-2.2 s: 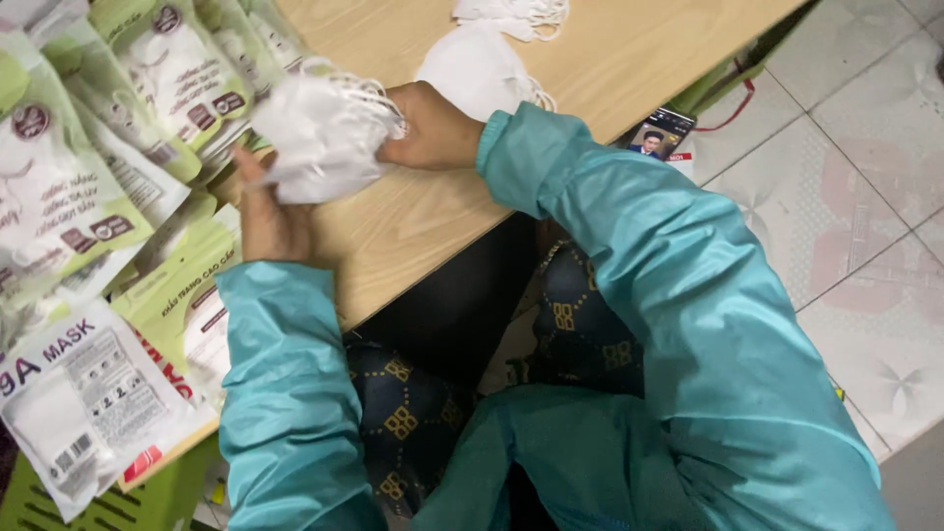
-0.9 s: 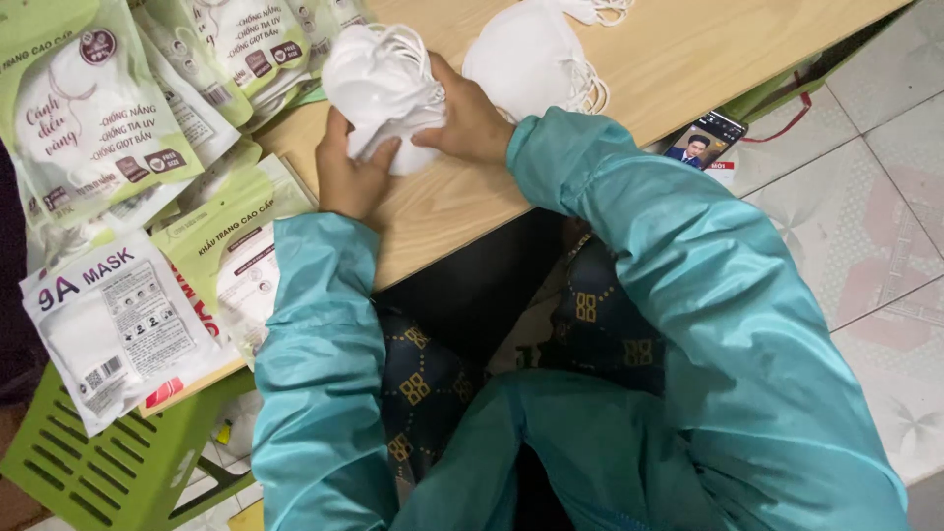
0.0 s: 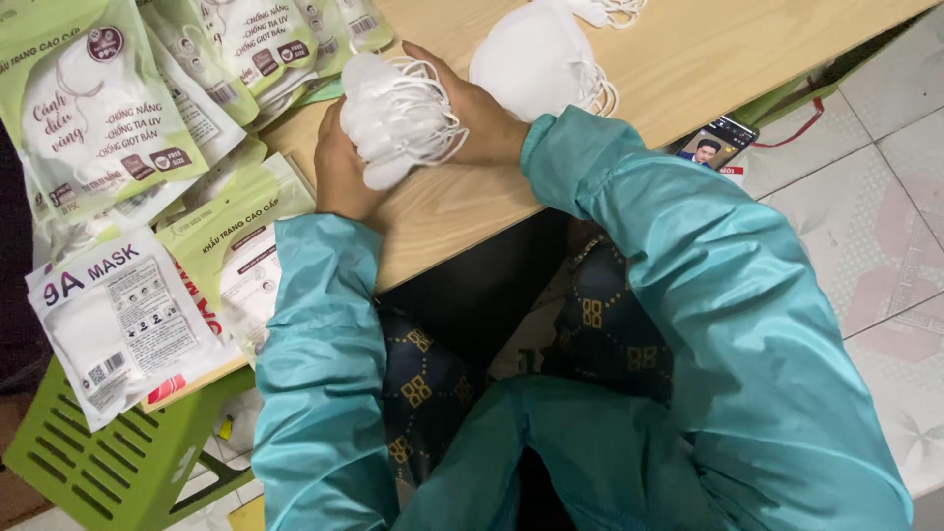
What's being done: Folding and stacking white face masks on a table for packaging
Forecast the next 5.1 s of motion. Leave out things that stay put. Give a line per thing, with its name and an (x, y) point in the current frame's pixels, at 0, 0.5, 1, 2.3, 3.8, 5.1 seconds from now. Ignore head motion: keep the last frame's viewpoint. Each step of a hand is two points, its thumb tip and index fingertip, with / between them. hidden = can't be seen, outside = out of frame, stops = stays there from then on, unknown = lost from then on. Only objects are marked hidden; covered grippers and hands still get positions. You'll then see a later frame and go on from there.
stack of white face masks: (395, 115) (395, 111) (395, 136) (392, 133) (375, 161) (368, 157)
left hand: (409, 145)/(365, 90) (423, 156)/(385, 115) (413, 155)/(393, 125) (388, 132)/(326, 67) (321, 98)/(385, 104) (306, 95)/(365, 91)
right hand: (409, 159)/(408, 41) (404, 163)/(408, 49) (405, 160)/(403, 55) (438, 140)/(385, 42) (401, 129)/(360, 65) (395, 137)/(378, 117)

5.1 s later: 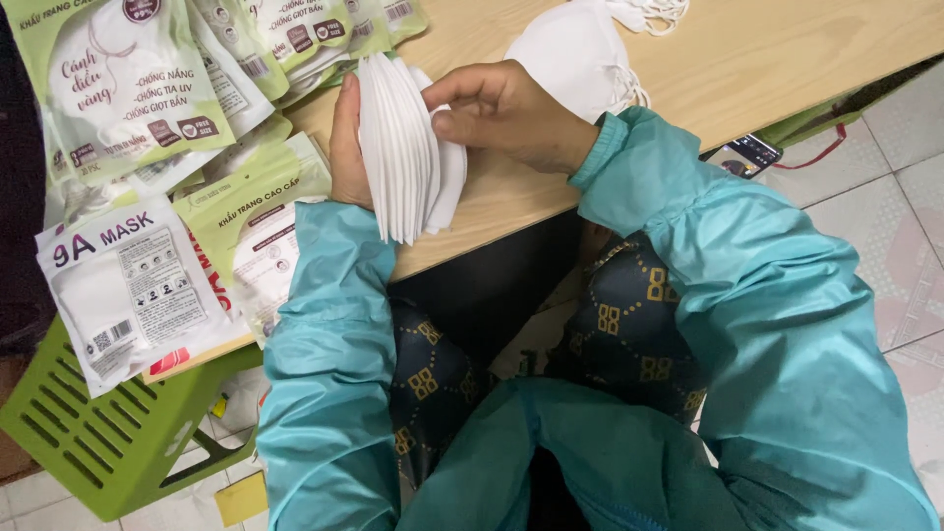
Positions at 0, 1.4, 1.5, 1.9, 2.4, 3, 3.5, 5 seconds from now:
right hand: (437, 127)/(420, 105) (434, 129)/(412, 96) (437, 124)/(413, 92) (438, 104)/(416, 94) (443, 123)/(421, 37) (438, 120)/(420, 97) (438, 108)/(420, 104) (436, 129)/(415, 100)

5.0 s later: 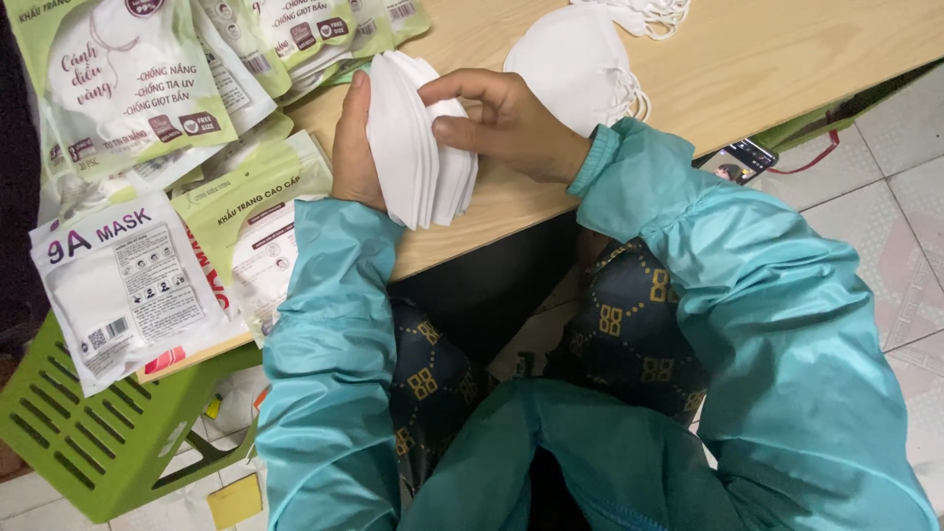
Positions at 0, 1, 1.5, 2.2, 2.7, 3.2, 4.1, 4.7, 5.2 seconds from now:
stack of white face masks: (417, 140) (423, 135) (434, 135) (415, 74) (395, 108) (389, 100) (312, 104) (387, 102) (371, 69)
left hand: (360, 77)/(415, 80) (364, 75)/(407, 91) (390, 81)/(388, 124) (438, 129)/(425, 93) (432, 127)/(387, 129) (422, 123)/(383, 105) (344, 120)/(298, 101) (437, 136)/(400, 97) (443, 183)/(434, 163)
right hand: (438, 129)/(418, 100) (441, 138)/(421, 59) (448, 139)/(433, 65) (474, 82)/(484, 19) (732, 4)/outside outside (397, 184)/(392, 90) (427, 117)/(413, 126) (415, 137)/(400, 65)

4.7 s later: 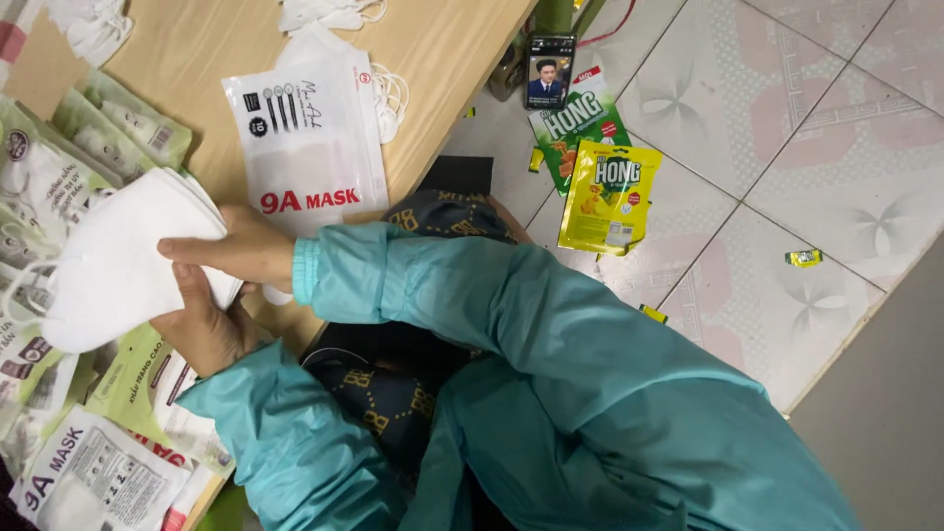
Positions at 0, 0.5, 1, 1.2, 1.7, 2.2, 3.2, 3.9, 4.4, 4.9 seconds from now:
stack of white face masks: (125, 258) (92, 242) (166, 268) (168, 176) (173, 116) (174, 122) (185, 151) (179, 152) (203, 242) (289, 244)
clear mask bag with red 9A MASK lettering: (307, 145) (311, 137) (299, 143) (331, 118) (316, 229) (294, 233) (286, 230) (284, 245) (255, 260) (192, 268)
left hand: (180, 260)/(150, 239) (275, 262)/(258, 250) (313, 224)/(307, 203) (311, 239)/(305, 222) (336, 315)/(320, 254) (350, 303)/(327, 275) (343, 288)/(332, 276) (332, 242)/(319, 222) (297, 221)/(276, 229) (217, 246)/(212, 243)
right hand: (165, 248)/(181, 252) (202, 253)/(99, 230) (246, 269)/(157, 245) (228, 183)/(207, 138) (267, 61)/(271, 27) (247, 73)/(257, 59) (269, 85)/(294, 72) (277, 76)/(287, 62) (286, 201)/(266, 180) (340, 205)/(319, 199)

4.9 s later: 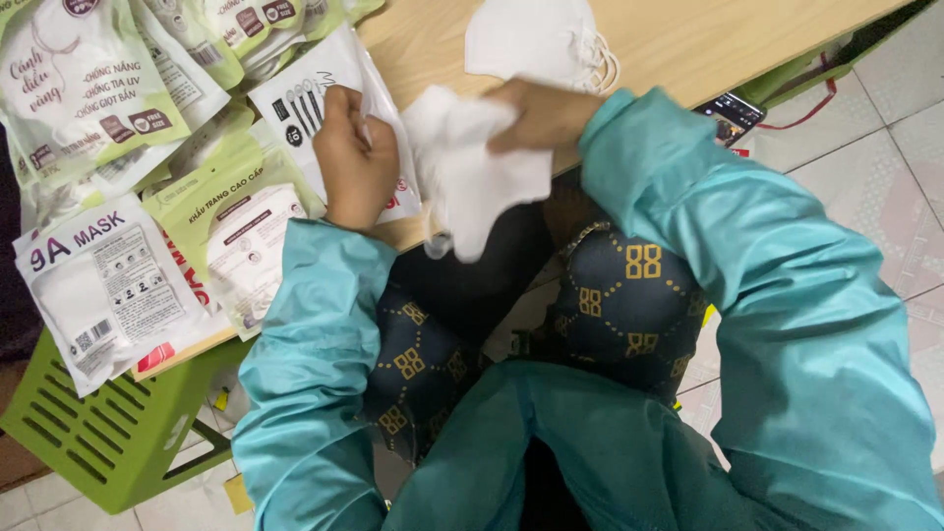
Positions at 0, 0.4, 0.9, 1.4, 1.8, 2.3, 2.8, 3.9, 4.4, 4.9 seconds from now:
stack of white face masks: (472, 165) (447, 129) (492, 61) (464, 129) (464, 129) (464, 129) (471, 132) (413, 77) (391, 110) (352, 115)
clear mask bag with red 9A MASK lettering: (332, 130) (331, 121) (369, 143) (356, 138) (355, 136) (364, 115) (357, 122) (355, 115) (342, 92) (366, 113)
left hand: (364, 123)/(364, 117) (355, 131)/(356, 120) (399, 141)/(401, 131) (389, 135)/(386, 128) (383, 136)/(387, 120) (318, 133)/(338, 116) (325, 139)/(343, 116) (336, 116)/(339, 82) (377, 114)/(357, 52) (458, 143)/(440, 85)
right hand: (489, 148)/(469, 132) (445, 125)/(444, 89) (514, 55)/(518, 16) (470, 93)/(434, 78) (446, 157)/(414, 152) (463, 154)/(409, 142) (482, 99)/(511, 36) (463, 57)/(456, 34) (418, 118)/(422, 102) (417, 114)/(426, 108)

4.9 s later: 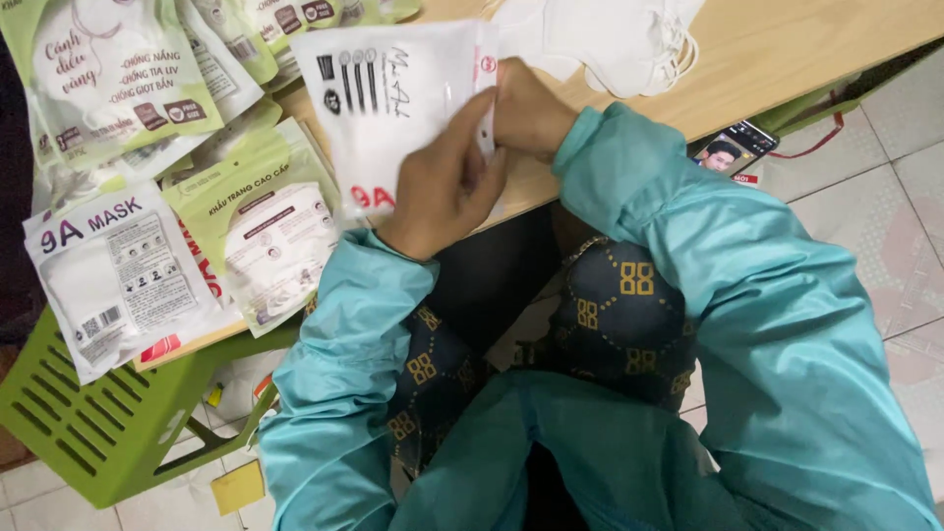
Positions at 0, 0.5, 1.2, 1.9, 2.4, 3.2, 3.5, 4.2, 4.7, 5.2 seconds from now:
clear mask bag with red 9A MASK lettering: (401, 118) (453, 156) (422, 75) (280, 206) (255, 216) stops
white folded face mask: (617, 38) (617, 38) (617, 38) (617, 38) (617, 38) (606, 15) (579, 28) (447, 97) (451, 91) (446, 128)
white folded face mask: hidden hidden hidden hidden hidden hidden hidden (597, 22) (544, 18) (481, 61)
left hand: (493, 152)/(483, 95) (423, 127)/(400, 130) (334, 74)/(267, 53) (509, 243)/(500, 236) (436, 140)/(434, 117) (500, 64)/(499, 65) (509, 60)/(492, 46) (433, 73)/(400, 41) (431, 51)/(435, 51) (410, 48)/(419, 54)
right hand: (450, 123)/(459, 117) (472, 80)/(464, 83) (460, 79)/(458, 55) (310, 210)/(308, 203) (383, 113)/(374, 105) (633, 26)/outside outside (614, 31)/outside outside outside/(547, 6)

